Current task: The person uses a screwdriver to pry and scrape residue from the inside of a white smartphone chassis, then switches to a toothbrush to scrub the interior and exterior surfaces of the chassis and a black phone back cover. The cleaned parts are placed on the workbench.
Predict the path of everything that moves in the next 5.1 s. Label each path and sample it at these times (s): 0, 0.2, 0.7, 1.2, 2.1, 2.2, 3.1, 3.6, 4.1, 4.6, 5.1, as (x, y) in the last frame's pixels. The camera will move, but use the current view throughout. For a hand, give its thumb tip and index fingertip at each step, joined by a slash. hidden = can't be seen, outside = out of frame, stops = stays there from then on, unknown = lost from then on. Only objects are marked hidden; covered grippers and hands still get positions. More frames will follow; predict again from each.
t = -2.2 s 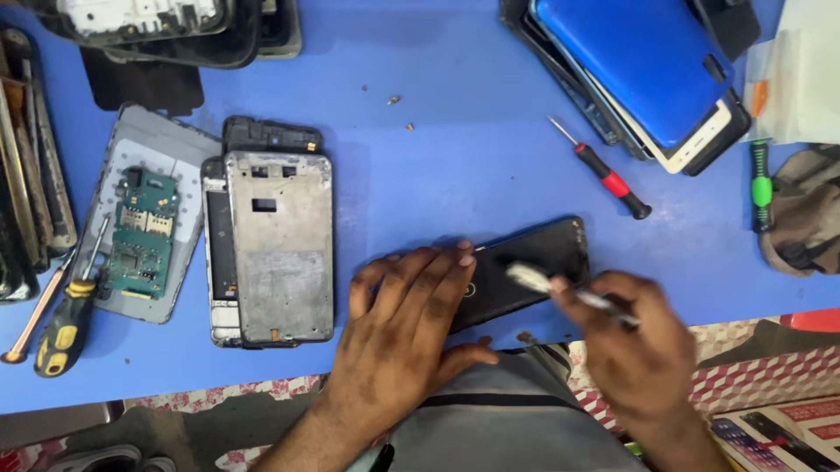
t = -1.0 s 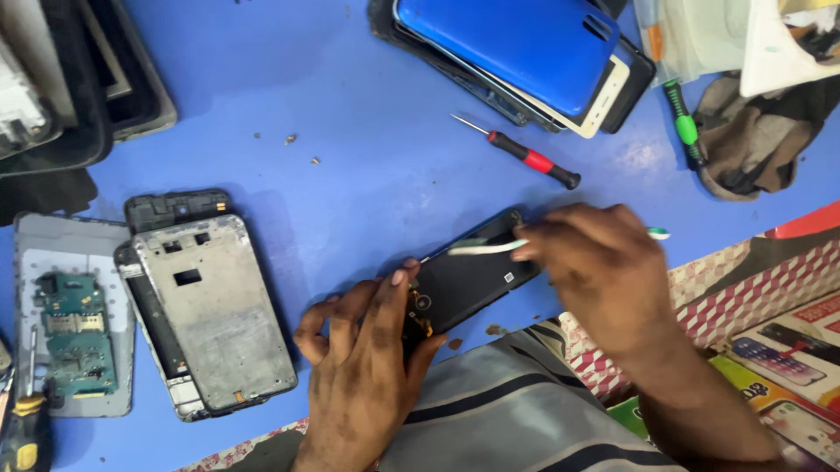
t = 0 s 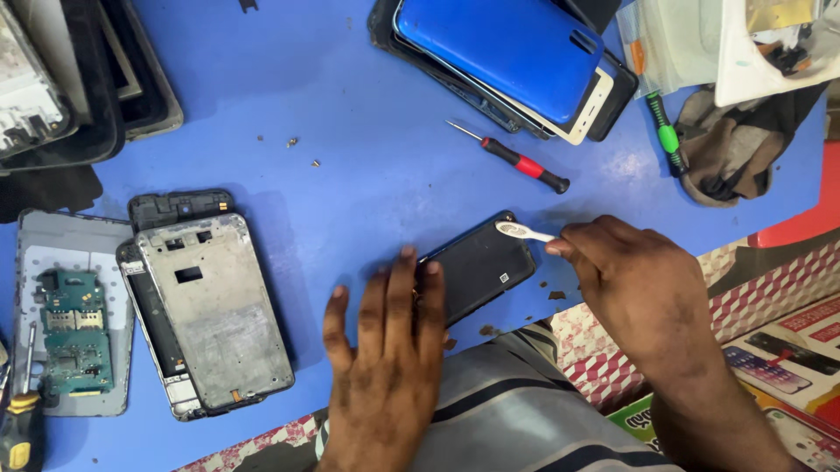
black phone back cover: (459, 277) (458, 281) (462, 284) (462, 283) (498, 274) (485, 271) (482, 270) (473, 255) (476, 241) (504, 235) (522, 234)
white and green toothbrush: (577, 246) (576, 254) (590, 255) (605, 337) (601, 240) (603, 231) (526, 319) (573, 256) (505, 328) (536, 324) (552, 289)
left hand: (457, 340)/(426, 267) (473, 331)/(443, 259) (470, 332)/(463, 268) (469, 330)/(466, 270) (457, 319)/(459, 246) (451, 312)/(451, 242) (425, 311)/(437, 259) (416, 302)/(432, 243) (413, 297)/(419, 272) (382, 298)/(421, 244) (429, 297)/(462, 220)
right hand: (564, 247)/(564, 245) (558, 261)/(566, 258) (571, 264)/(574, 255) (607, 329)/(590, 311) (569, 252)/(598, 199) (581, 247)/(603, 193) (529, 299)/(502, 282) (539, 281)/(534, 286) (505, 313)/(478, 297) (525, 323)/(504, 306) (531, 300)/(506, 285)

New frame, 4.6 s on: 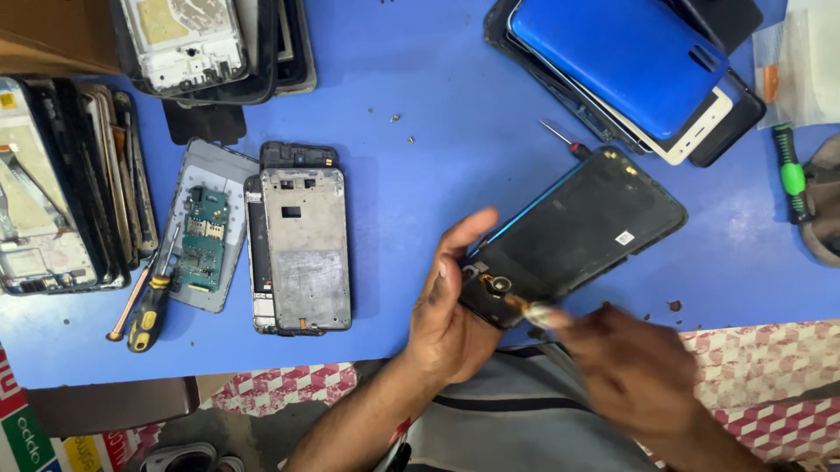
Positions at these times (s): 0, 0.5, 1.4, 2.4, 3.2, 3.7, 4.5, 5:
black phone back cover: (571, 236) (589, 238) (610, 244) (495, 269) (443, 260) (442, 270) (465, 266) (440, 253)
white and green toothbrush: (584, 336) (608, 301) (564, 340) (562, 356) (537, 359) (563, 332) (593, 335) (543, 367)
left hand: (441, 263)/(489, 228) (483, 270)/(534, 214) (512, 289)/(558, 222) (510, 344)/(534, 218) (391, 260)/(477, 230) (395, 269)/(480, 240) (419, 242)/(521, 227) (391, 248)/(483, 218)
right hand: (574, 335)/(555, 306) (584, 309)/(560, 282) (564, 347)/(527, 319) (566, 354)/(534, 327) (536, 366)/(502, 341) (557, 335)/(522, 319) (587, 324)/(552, 300) (563, 378)/(524, 362)

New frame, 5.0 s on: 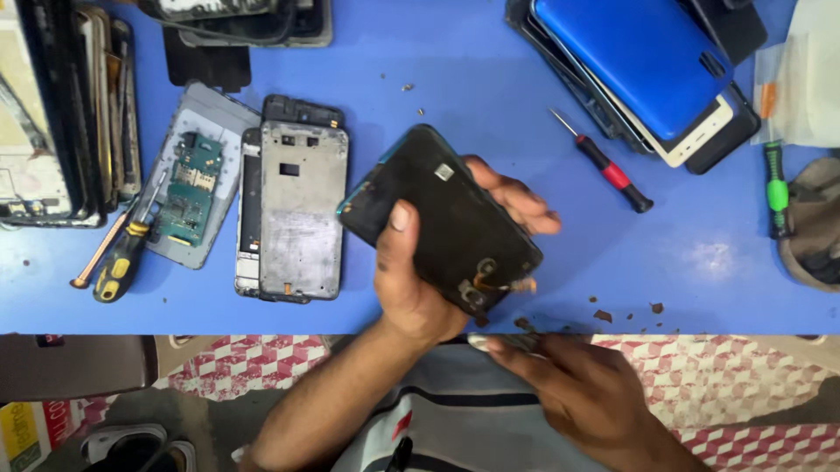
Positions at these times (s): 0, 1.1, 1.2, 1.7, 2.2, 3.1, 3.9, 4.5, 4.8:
black phone back cover: (440, 220) (316, 282) (325, 276) (347, 294) (433, 270) (528, 267) (471, 257) (469, 267) (455, 254)
white and green toothbrush: (525, 351) (608, 313) (600, 317) (604, 292) outside (578, 317) (806, 185) (789, 243) outside
left hand: (390, 209)/(485, 190) (264, 297)/(357, 257) (278, 294)/(360, 254) (317, 298)/(374, 259) (401, 277)/(461, 229) (465, 256)/(549, 232) (380, 225)/(490, 215) (414, 226)/(495, 227) (399, 223)/(486, 224)
right hand: (543, 365)/(508, 343) (576, 301)/(584, 267) (557, 295)/(576, 261) (588, 281)/(606, 268) (787, 311)/(818, 291) (570, 319)/(539, 295) (788, 181)/(807, 179) (762, 222)/(785, 228) (818, 246)/outside

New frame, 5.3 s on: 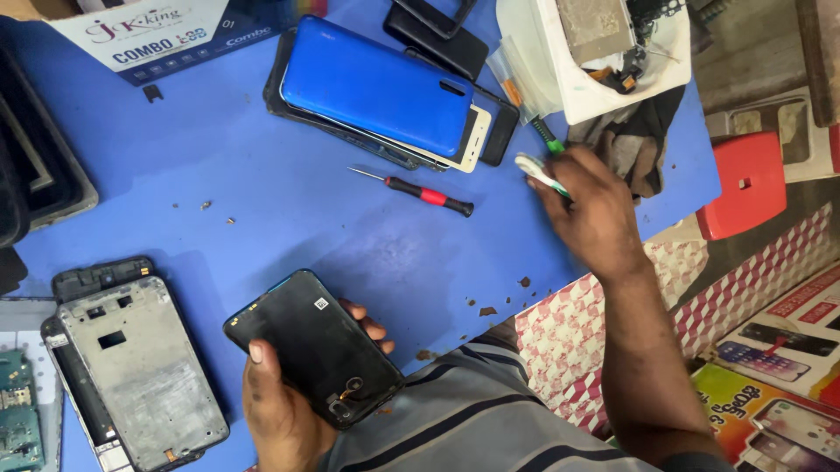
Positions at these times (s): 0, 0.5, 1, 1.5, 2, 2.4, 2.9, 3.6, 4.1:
black phone back cover: (314, 347) (316, 345) (314, 344) (319, 342) (318, 342) (317, 339) (308, 346) (370, 300) (374, 315)
white and green toothbrush: (556, 187) (589, 181) (603, 191) (575, 200) (582, 202) (576, 209) (570, 216) (515, 315) (418, 271)
left hand: (248, 347)/(334, 301) (263, 345)/(335, 305) (268, 347)/(333, 304) (281, 340)/(334, 299) (283, 342)/(331, 301) (284, 338)/(325, 296) (275, 340)/(328, 309) (309, 326)/(334, 247) (305, 328)/(357, 265)
right hand: (536, 183)/(546, 169) (560, 179)/(567, 174) (580, 186)/(600, 153) (561, 186)/(559, 173) (565, 178)/(573, 176) (559, 182)/(566, 175) (555, 195)/(563, 182) (513, 317)/(494, 297) (429, 280)/(384, 263)

